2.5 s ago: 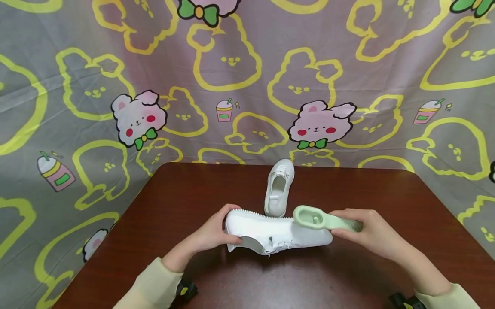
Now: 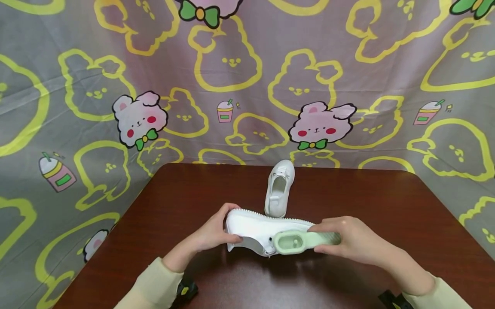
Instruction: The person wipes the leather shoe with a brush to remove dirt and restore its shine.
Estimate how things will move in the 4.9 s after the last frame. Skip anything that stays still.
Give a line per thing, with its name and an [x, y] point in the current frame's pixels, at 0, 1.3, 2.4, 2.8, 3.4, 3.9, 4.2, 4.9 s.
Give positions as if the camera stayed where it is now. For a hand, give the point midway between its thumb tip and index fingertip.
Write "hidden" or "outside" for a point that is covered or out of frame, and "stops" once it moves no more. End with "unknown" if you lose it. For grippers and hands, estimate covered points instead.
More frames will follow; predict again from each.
white leather shoe: [272, 231] [266, 229] [278, 235] [272, 228] [274, 227] [278, 236] [276, 245] [280, 240]
light green shoe brush: [305, 240] [295, 238] [299, 214] [288, 239] [286, 242] [289, 218] [285, 233] [287, 223]
right hand: [312, 242] [302, 239] [303, 221] [294, 240] [293, 241] [296, 223] [291, 235] [293, 227]

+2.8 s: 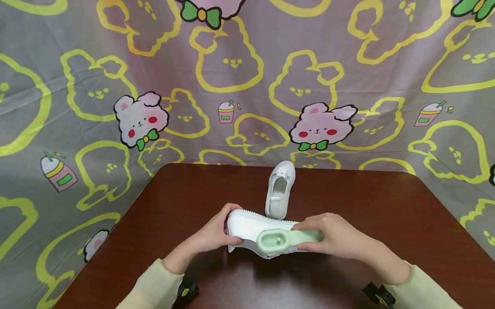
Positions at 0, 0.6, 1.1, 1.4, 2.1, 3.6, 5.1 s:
white leather shoe: [273, 228] [275, 228] [279, 237] [277, 245] [281, 240] [281, 234] [281, 234]
light green shoe brush: [288, 239] [287, 242] [290, 219] [286, 234] [288, 224] [288, 211] [278, 207]
right hand: [295, 240] [294, 242] [297, 224] [292, 236] [294, 228] [293, 218] [283, 213]

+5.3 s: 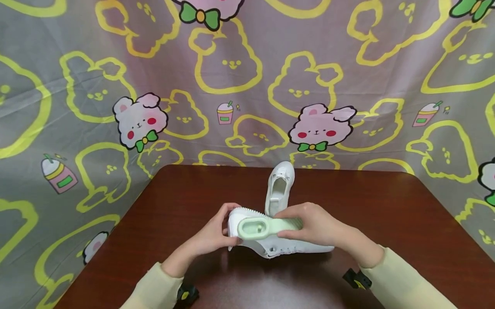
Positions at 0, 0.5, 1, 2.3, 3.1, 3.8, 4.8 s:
light green shoe brush: [268, 227] [273, 210] [270, 214] [268, 200] [253, 206] [248, 218] [255, 223]
right hand: [275, 229] [279, 216] [277, 218] [275, 207] [261, 212] [257, 221] [264, 225]

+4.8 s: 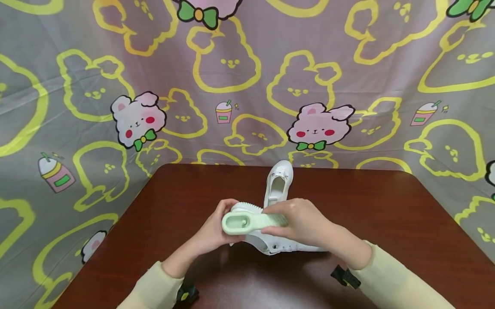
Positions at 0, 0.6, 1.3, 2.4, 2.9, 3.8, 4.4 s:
white leather shoe: [276, 241] [278, 233] [278, 234] [285, 236] [285, 235] [293, 237] [290, 234]
light green shoe brush: [253, 222] [278, 199] [315, 206] [327, 207] [329, 206] [339, 205] [347, 203]
left hand: [242, 221] [240, 222] [240, 226] [246, 230] [250, 236] [256, 238] [259, 250]
right hand: [262, 224] [286, 204] [321, 213] [336, 215] [336, 213] [347, 212] [355, 210]

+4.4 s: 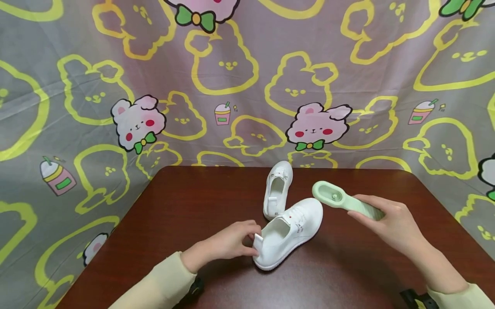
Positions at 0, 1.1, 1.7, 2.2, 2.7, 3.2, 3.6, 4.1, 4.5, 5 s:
white leather shoe: [289, 233] [309, 207] [309, 193] stops
light green shoe brush: [346, 201] [362, 205] [362, 206] [360, 206] [358, 206] [356, 207] [356, 202] [355, 199] [354, 207] [354, 216]
left hand: [259, 250] [299, 223] [306, 208] [307, 206] [307, 208] [277, 205] [245, 204] [222, 208] [213, 209] [218, 212]
right hand: [353, 208] [370, 212] [369, 212] [367, 213] [365, 212] [363, 214] [362, 212] [366, 210] [360, 215] [361, 221]

